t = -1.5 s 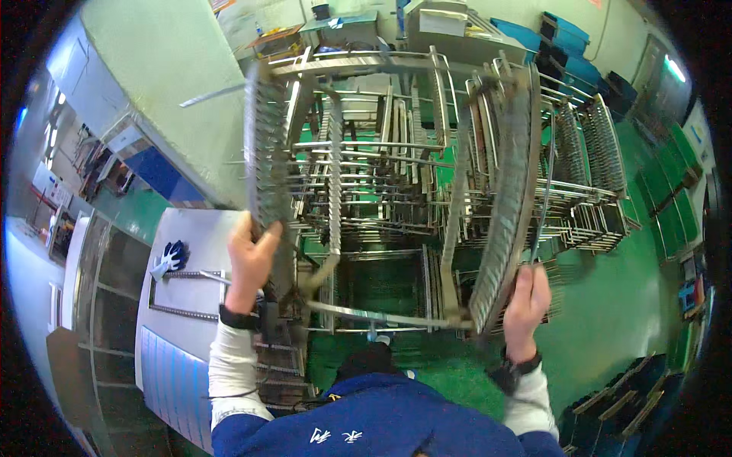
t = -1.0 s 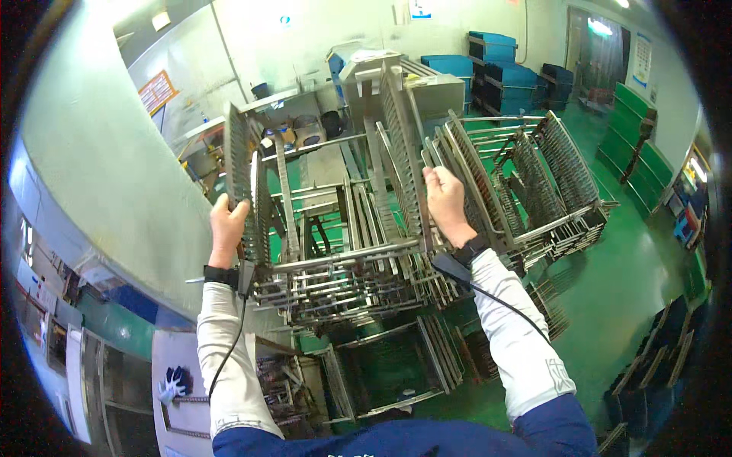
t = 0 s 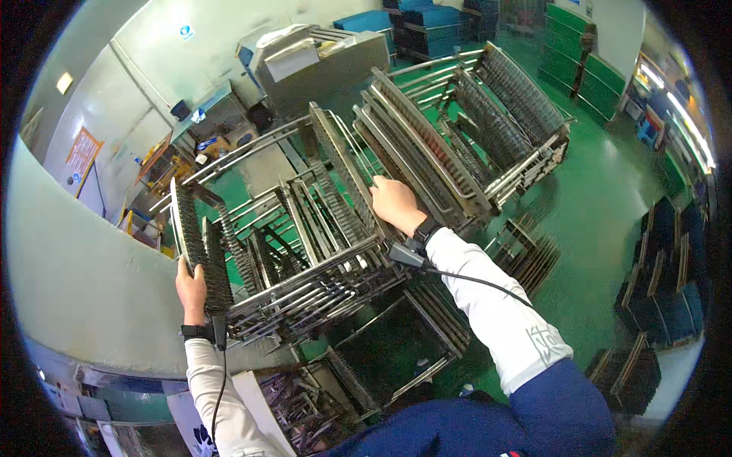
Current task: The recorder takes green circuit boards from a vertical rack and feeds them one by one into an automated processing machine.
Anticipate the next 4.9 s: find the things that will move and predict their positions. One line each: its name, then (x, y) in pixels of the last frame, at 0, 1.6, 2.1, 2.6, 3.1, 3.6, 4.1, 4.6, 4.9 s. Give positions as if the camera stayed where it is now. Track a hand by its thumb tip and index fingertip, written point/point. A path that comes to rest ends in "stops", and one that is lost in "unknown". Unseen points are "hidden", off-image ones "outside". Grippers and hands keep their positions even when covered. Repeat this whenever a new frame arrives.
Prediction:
metal rack of circuit boards: hidden (508, 278) (492, 283) (492, 282) (540, 312) (542, 363) (544, 377) stops
left hand: (198, 266)/(184, 255) (487, 346)/(482, 343) (462, 346)/(460, 340) (468, 350)/(465, 349) (542, 356)/(544, 359) (521, 428)/(522, 429) (523, 443)/(520, 445) (527, 378)/(518, 379) (530, 380)/(523, 382)
right hand: (376, 190)/(380, 186) (538, 396)/(534, 399) (523, 408)/(518, 411) (523, 409)/(518, 413) (552, 419)/(549, 419) (557, 436)/(553, 436) (567, 429)/(563, 430) (557, 439)/(553, 440) (554, 436)/(550, 436)

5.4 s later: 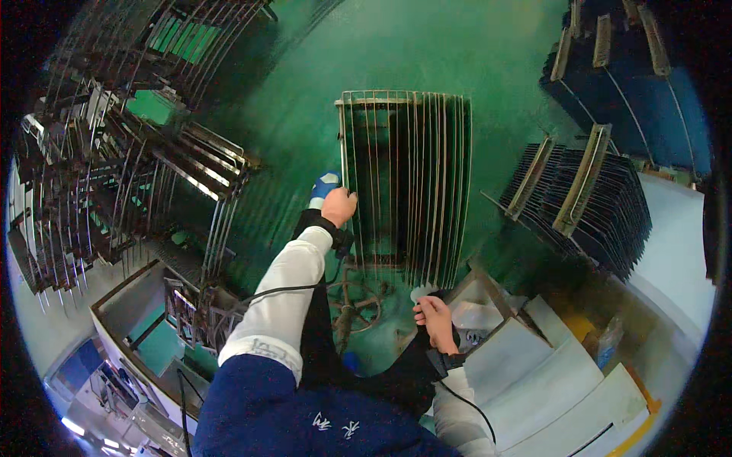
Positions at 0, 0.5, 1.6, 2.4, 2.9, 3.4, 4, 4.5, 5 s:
green circuit board: (348, 183) (316, 195) (591, 393) (553, 442) (569, 428) (568, 442) hidden hidden hidden
left hand: (352, 195)/(346, 196) (279, 213)/(273, 219) outside (458, 349)/(455, 344) (423, 318)/(421, 311) (404, 322)/(393, 315) (323, 282)/(322, 281) (318, 275)/(319, 277) (316, 272)/(320, 275)
right hand: (425, 302)/(420, 299) (427, 309)/(421, 305) outside outside outside outside (538, 322)/(527, 315) (466, 205)/(468, 210) (468, 198)/(470, 195)

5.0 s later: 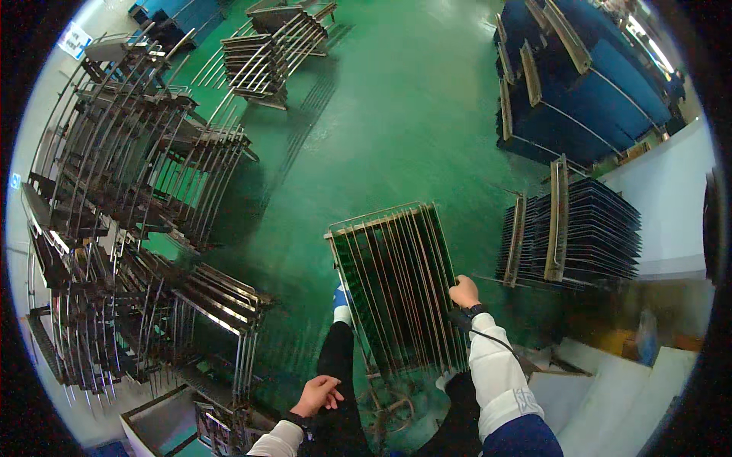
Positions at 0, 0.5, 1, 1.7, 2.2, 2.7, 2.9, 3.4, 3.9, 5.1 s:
green circuit board: (447, 276) (452, 284) (596, 357) hidden hidden hidden hidden hidden hidden hidden
left hand: (335, 383)/(340, 385) (338, 379)/(342, 382) (340, 366)/(342, 367) (346, 380)/(345, 373) (342, 379)/(346, 374) (349, 365)/(347, 366) (350, 370)/(347, 369) (353, 380)/(347, 378) (342, 373)/(341, 376) (340, 375)/(342, 382)
right hand: (456, 287)/(458, 283) (462, 296)/(465, 293) (611, 390)/(612, 379) unknown

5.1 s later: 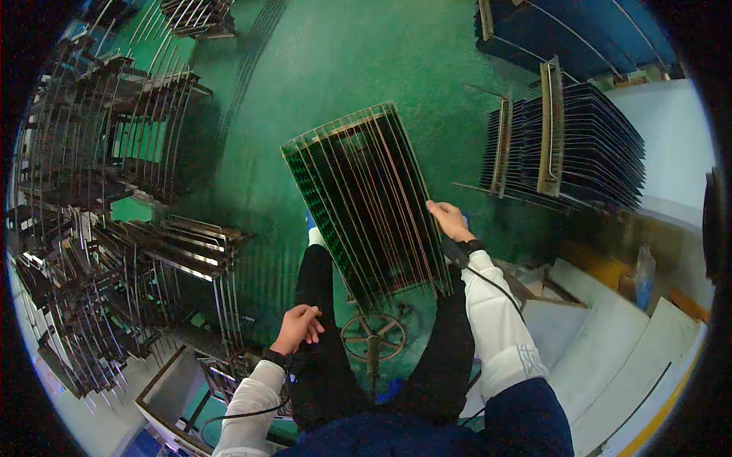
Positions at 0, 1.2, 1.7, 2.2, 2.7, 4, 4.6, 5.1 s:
green circuit board: (423, 197) (535, 255) outside outside outside outside outside outside
left hand: (314, 309)/(319, 316) (322, 301)/(322, 306) (320, 278)/(321, 283) (329, 301)/(331, 288) (328, 299)/(329, 304) (326, 302)/(327, 297) (329, 315)/(328, 302) (330, 313)/(330, 297)
right hand: (430, 203)/(433, 207) (553, 303)/(552, 291) outside outside outside/(561, 450) outside outside outside

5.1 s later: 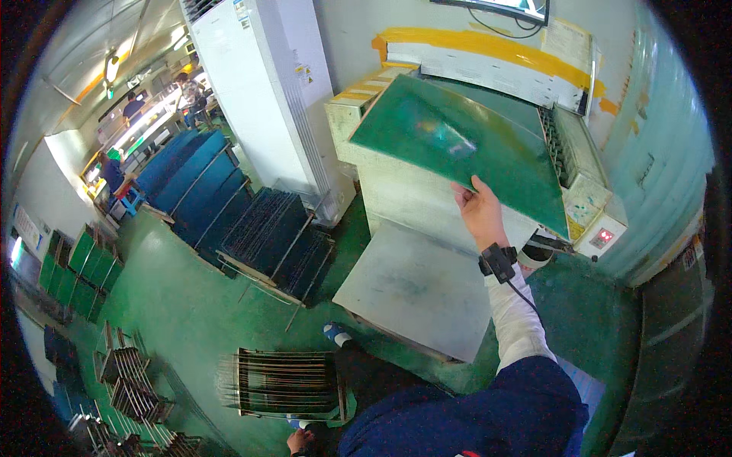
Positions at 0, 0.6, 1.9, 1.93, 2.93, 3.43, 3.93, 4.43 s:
green circuit board: (463, 146) (469, 168) (473, 154) (474, 154) (472, 147) (474, 143) (476, 141) (475, 137)
right hand: (477, 180)/(470, 178) (460, 198)/(454, 197) (463, 177)/(455, 180) (463, 176)/(455, 179) (463, 167)/(460, 171) (464, 163)/(460, 167) (465, 158)/(460, 162) (463, 155)/(459, 158)

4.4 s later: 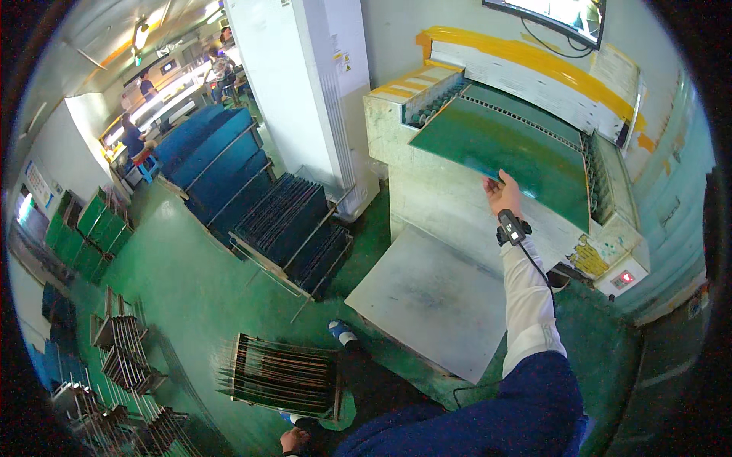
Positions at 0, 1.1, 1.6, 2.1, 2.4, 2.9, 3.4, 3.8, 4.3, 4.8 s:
green circuit board: (511, 152) (519, 132) stops
green circuit board: hidden hidden hidden (273, 406) (272, 406) (247, 417) (188, 401) (235, 286) (418, 227) (486, 225)
left hand: (304, 431)/(300, 430) (300, 425)/(303, 427) (284, 407)/(290, 413) (282, 402)/(287, 408) (283, 406)/(287, 410) (247, 432)/(248, 435) (192, 441)/(192, 436) (239, 362)/(245, 354) (385, 304)/(393, 309) (344, 316)/(354, 305)
right hand: (502, 171)/(496, 174) (416, 225)/(406, 235) (341, 344)/(344, 353) (350, 363)/(357, 369) (350, 363)/(357, 368) (345, 365)/(349, 369) (316, 396)/(318, 397) (281, 391)/(271, 378) (424, 321)/(408, 308) (487, 295)/(475, 293)

